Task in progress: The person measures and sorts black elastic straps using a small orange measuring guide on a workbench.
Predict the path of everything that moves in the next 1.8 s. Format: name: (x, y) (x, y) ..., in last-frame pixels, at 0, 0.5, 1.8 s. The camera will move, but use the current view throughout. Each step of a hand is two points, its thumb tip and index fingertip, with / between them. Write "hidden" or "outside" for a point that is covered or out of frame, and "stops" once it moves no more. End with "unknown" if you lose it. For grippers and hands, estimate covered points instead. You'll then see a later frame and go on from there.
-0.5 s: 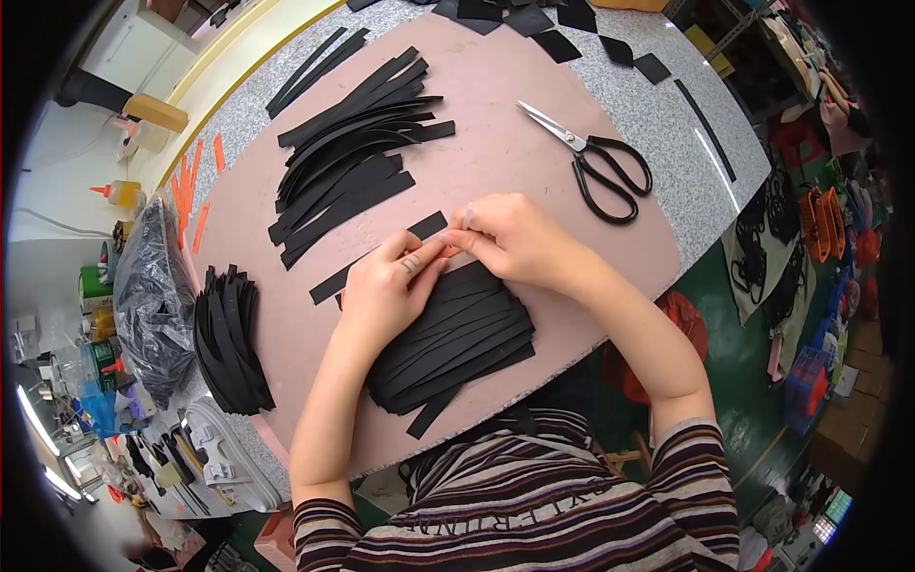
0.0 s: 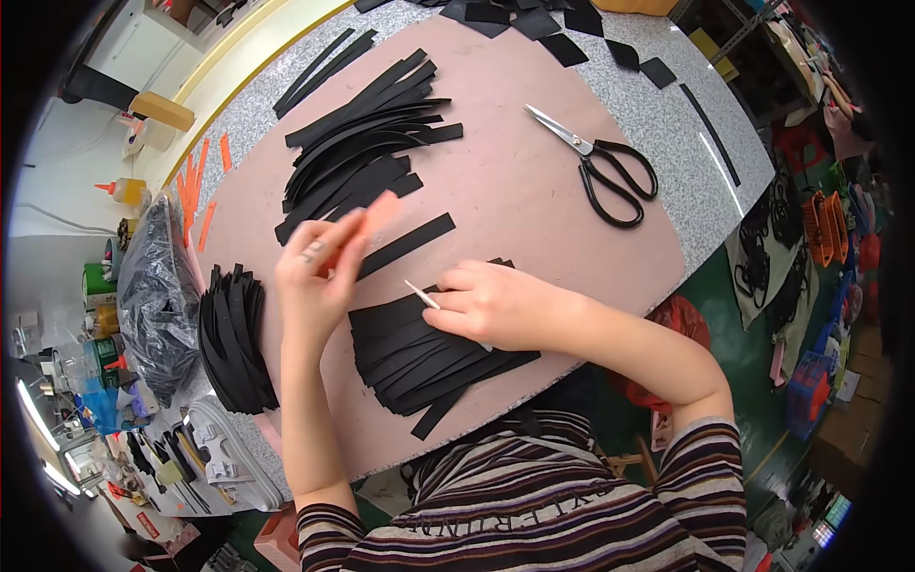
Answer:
small orange measuring guide: (369, 222) (425, 234) (284, 266)
black elastic strap: (389, 253) (396, 251) (422, 293)
left hand: (367, 241)/(363, 215) (415, 247)/(416, 228) (285, 283)/(271, 262)
right hand: (455, 314)/(431, 305) (433, 208)/(443, 210) (345, 142)/(340, 123)

